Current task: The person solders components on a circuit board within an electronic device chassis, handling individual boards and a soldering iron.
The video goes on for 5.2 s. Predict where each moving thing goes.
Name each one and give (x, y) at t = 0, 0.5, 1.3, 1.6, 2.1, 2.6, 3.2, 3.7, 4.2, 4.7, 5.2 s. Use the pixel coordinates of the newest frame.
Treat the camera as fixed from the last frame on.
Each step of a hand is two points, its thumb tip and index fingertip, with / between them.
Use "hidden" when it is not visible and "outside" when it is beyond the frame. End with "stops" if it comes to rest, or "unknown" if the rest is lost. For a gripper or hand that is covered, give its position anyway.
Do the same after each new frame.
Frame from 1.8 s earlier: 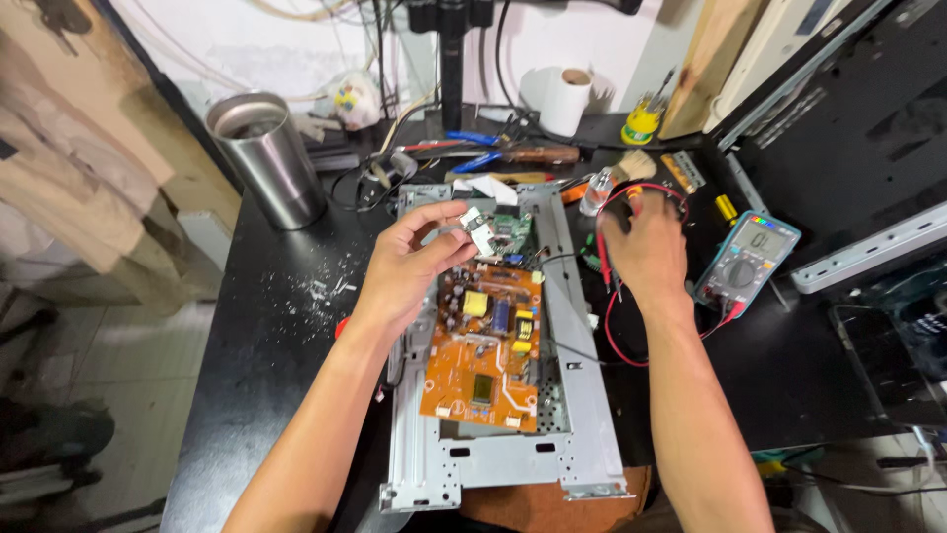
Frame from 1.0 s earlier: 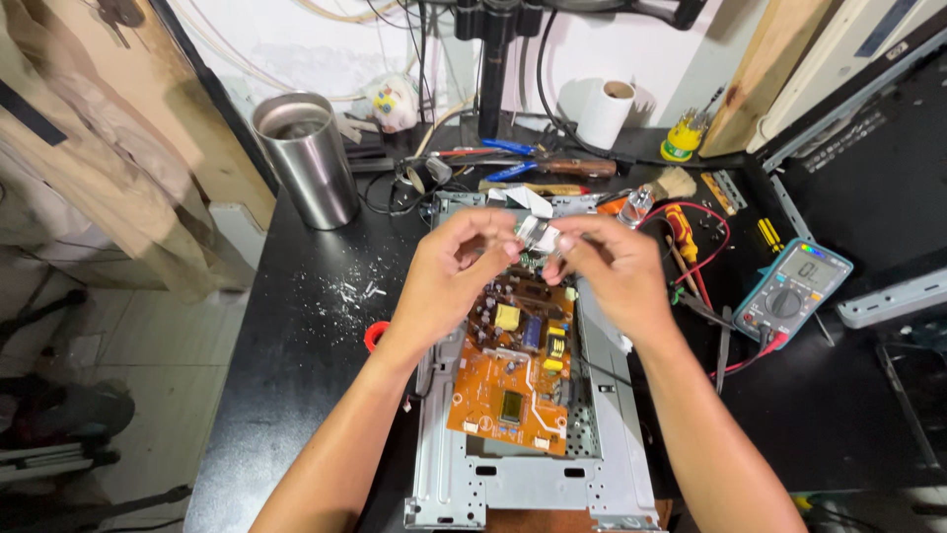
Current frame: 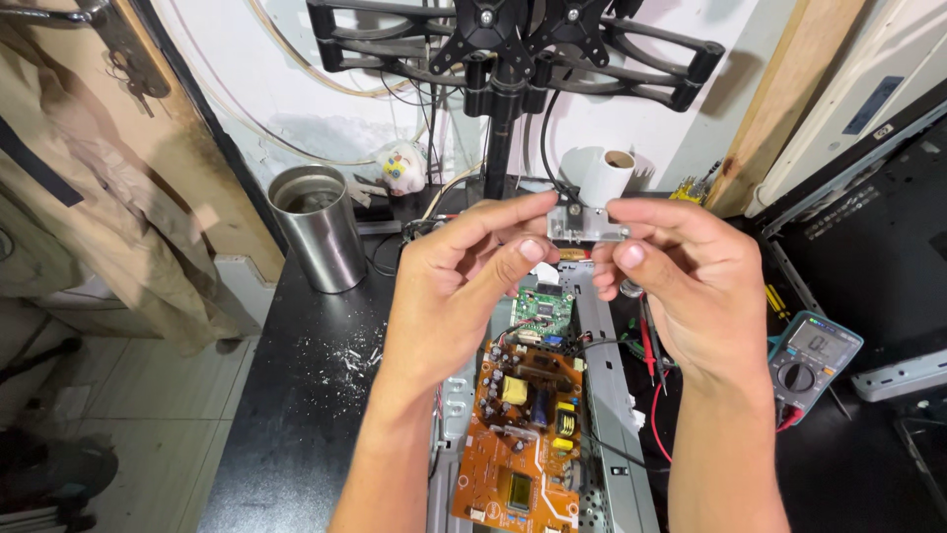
small metal heatsink with transistor: (583, 224) (597, 222) (602, 222) (597, 220) (597, 218) (592, 220) (596, 232) (585, 239) (583, 242) (591, 240) (587, 222)
left hand: (539, 250)/(545, 203) (549, 252)/(546, 204) (553, 249)/(555, 202) (550, 245)/(554, 199) (551, 247)/(556, 198) (549, 244)/(550, 196) (577, 264)/(561, 207) (565, 256)/(561, 218) (567, 258)/(560, 240) (563, 264)/(574, 215) (522, 252)/(527, 211)
right hand: (625, 248)/(621, 211) (648, 242)/(630, 209) (653, 236)/(642, 209) (651, 236)/(635, 212) (650, 233)/(637, 206) (641, 243)/(633, 213) (612, 251)/(611, 209) (598, 247)/(598, 217) (597, 247)/(596, 226) (604, 244)/(604, 220) (607, 232)/(610, 220)

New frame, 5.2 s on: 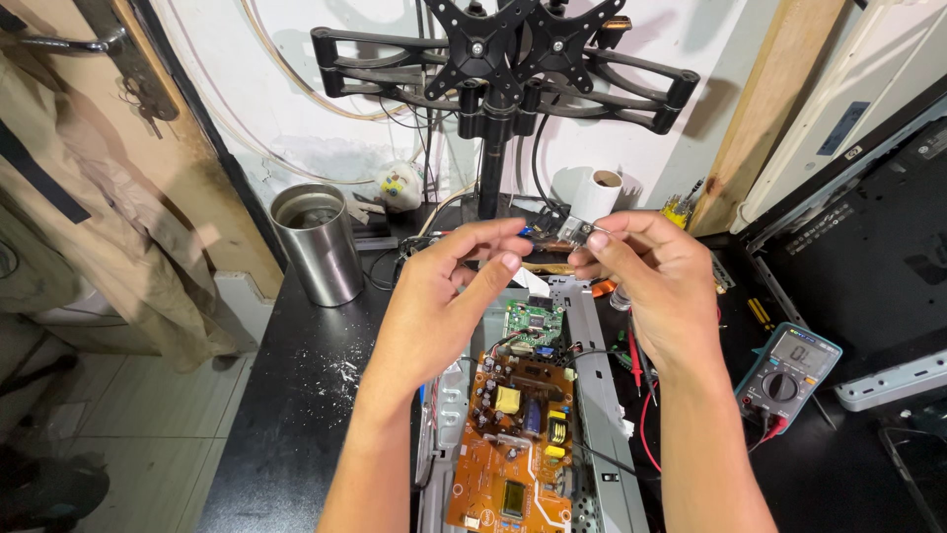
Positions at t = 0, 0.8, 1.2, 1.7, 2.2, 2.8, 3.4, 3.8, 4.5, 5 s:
small metal heatsink with transistor: (576, 232) (540, 311) (542, 350) (545, 337) (567, 331) (582, 329) (578, 327) (534, 359) (520, 363) (516, 364)
orange and green power supply board: (516, 441) (518, 474) (515, 465) (508, 450) (505, 433) (518, 431) (499, 439) (482, 429) (468, 428) (467, 431)
left hand: (514, 258)/(519, 221) (512, 425)/(477, 393) (515, 429)/(477, 399) (511, 426)/(479, 387) (514, 403)/(504, 373) (483, 364)/(529, 369) (449, 357)/(559, 376) (432, 345)/(538, 364) (422, 339)/(534, 371) (420, 339)/(534, 371)
right hand: (594, 241)/(597, 231) (552, 316)/(545, 303) (552, 354)/(559, 347) (551, 347)/(561, 340) (574, 339)/(585, 331) (598, 338)/(609, 334) (589, 343)/(601, 333) (549, 367)/(561, 359) (537, 373)/(544, 363) (533, 377)/(538, 365)

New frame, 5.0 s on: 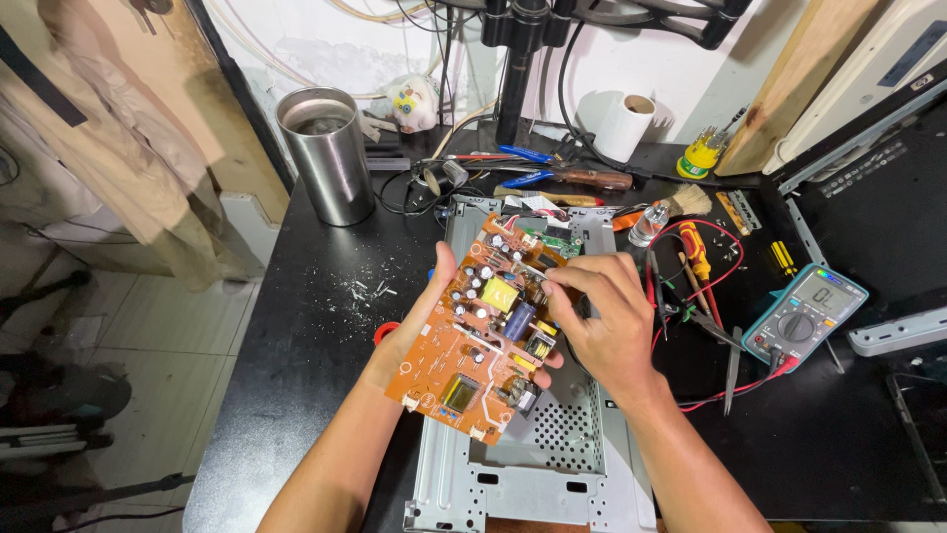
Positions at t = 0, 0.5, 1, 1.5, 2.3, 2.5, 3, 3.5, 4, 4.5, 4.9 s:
small metal heatsink with transistor: (531, 272) (530, 274) (536, 279) (537, 287) (543, 283) (534, 271) (534, 276) (534, 279) (537, 300) stops
left hand: (436, 242)/(549, 280) (434, 242)/(549, 283) (447, 250)/(547, 283) (451, 247)/(552, 288) (443, 239)/(554, 284) (432, 234)/(547, 273) (430, 241)/(545, 279) (433, 244)/(542, 277) (466, 255)/(555, 297) (469, 254)/(555, 297) (477, 257)/(556, 307)
right hand: (547, 286)/(553, 274) (546, 287)/(551, 276) (553, 292)/(554, 260) (552, 300)/(538, 282) (569, 281)/(563, 252) (570, 282)/(564, 277) (563, 291)/(561, 284) (563, 297)/(563, 289) (552, 303)/(542, 289) stops

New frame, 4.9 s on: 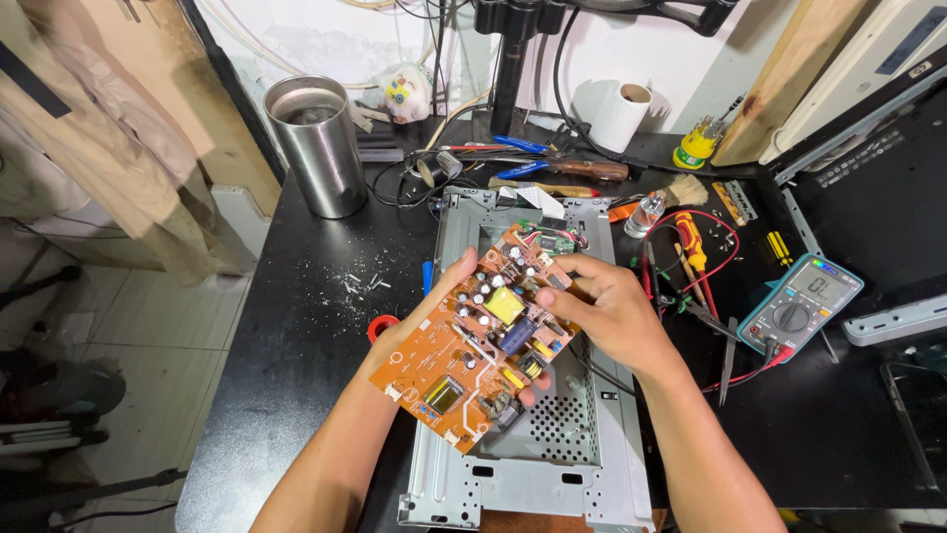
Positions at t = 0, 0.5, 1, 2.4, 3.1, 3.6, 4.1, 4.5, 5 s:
orange and green power supply board: (476, 338) (476, 333) (475, 329) (537, 254) (541, 295) stops
left hand: (469, 249)/(551, 299) (458, 243)/(547, 278) (459, 242)/(546, 282) (457, 244)/(471, 217) (469, 249)/(482, 251) (473, 249)/(506, 236) stops
right hand: (542, 297)/(537, 278) (555, 282)/(540, 271) (551, 290)/(545, 287) (590, 284)/(577, 234) (618, 235)/(565, 232) (629, 237)/(575, 232) (635, 234)/(577, 224) (629, 234)/(573, 226) (620, 234)/(565, 228)

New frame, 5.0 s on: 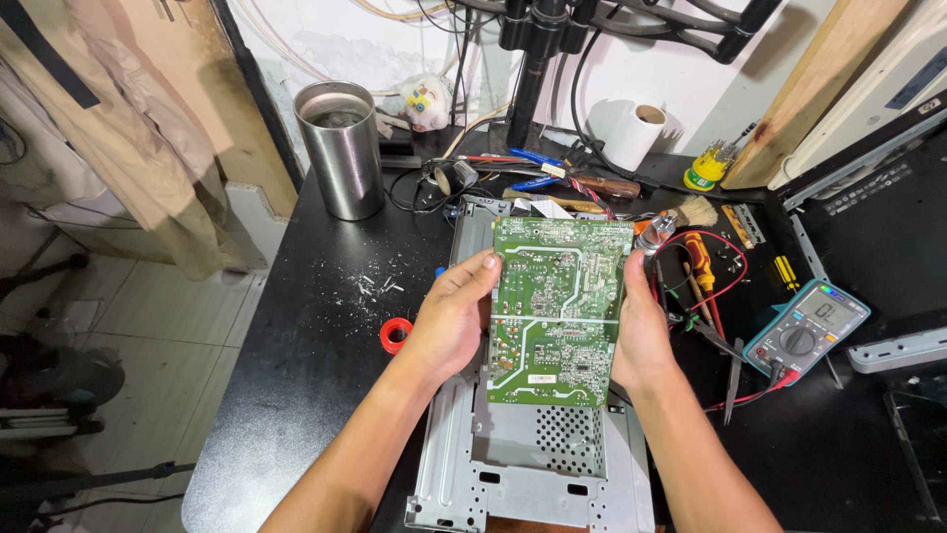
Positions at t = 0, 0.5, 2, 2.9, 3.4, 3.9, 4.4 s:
orange and green power supply board: (556, 311) (549, 311) (554, 326) (562, 327) (547, 347) (548, 376) (548, 376)
left hand: (493, 260)/(525, 253) (490, 255)/(523, 259) (500, 259)/(508, 256) (486, 307)/(459, 339) (469, 324)/(448, 344) (453, 285)/(432, 305) (381, 301)/(378, 302)
right hand: (637, 252)/(581, 243) (633, 254)/(574, 248) (612, 254)/(578, 245) (577, 293)/(571, 264) (550, 307)/(545, 278) (464, 297)/(468, 272) (485, 229)/(485, 220)

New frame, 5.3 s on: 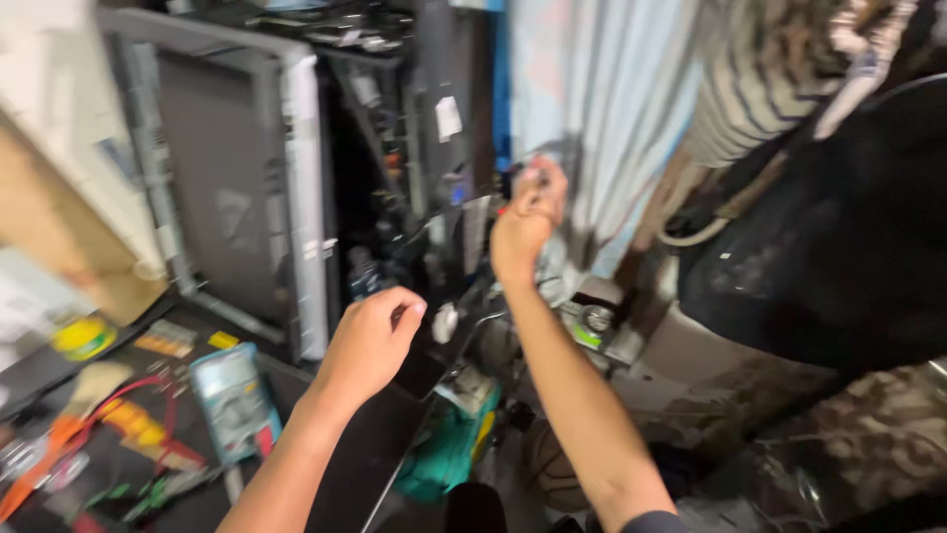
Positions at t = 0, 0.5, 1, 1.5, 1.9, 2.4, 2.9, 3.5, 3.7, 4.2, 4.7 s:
red solder spool: hidden hidden (474, 308) (457, 228) (461, 259) (462, 277) (462, 281) (441, 267) (445, 270) (457, 275) (484, 277)
black and white soldering iron: hidden hidden (692, 175) (645, 213) (629, 242) (616, 249) (614, 251) (610, 252) (613, 251) (635, 229) (565, 236)
left hand: (421, 302)/(419, 302) (484, 155)/(492, 155) (474, 329)/(485, 289) (457, 236)/(468, 211) (477, 268)/(477, 249) (487, 279)/(492, 274) (492, 289)/(491, 266) (464, 275)/(464, 265) (468, 278)/(470, 272) (494, 275)/(477, 272) (528, 283)/(511, 281)
right hand: (531, 173)/(534, 161) (883, 162)/(893, 143) (705, 184)/(738, 163) (668, 210)/(675, 201) (640, 228)/(661, 215) (622, 232)/(644, 214) (620, 230)/(643, 221) (618, 231)/(641, 222) (625, 233)/(643, 216) (647, 220)/(673, 226) (534, 297)/(539, 266)

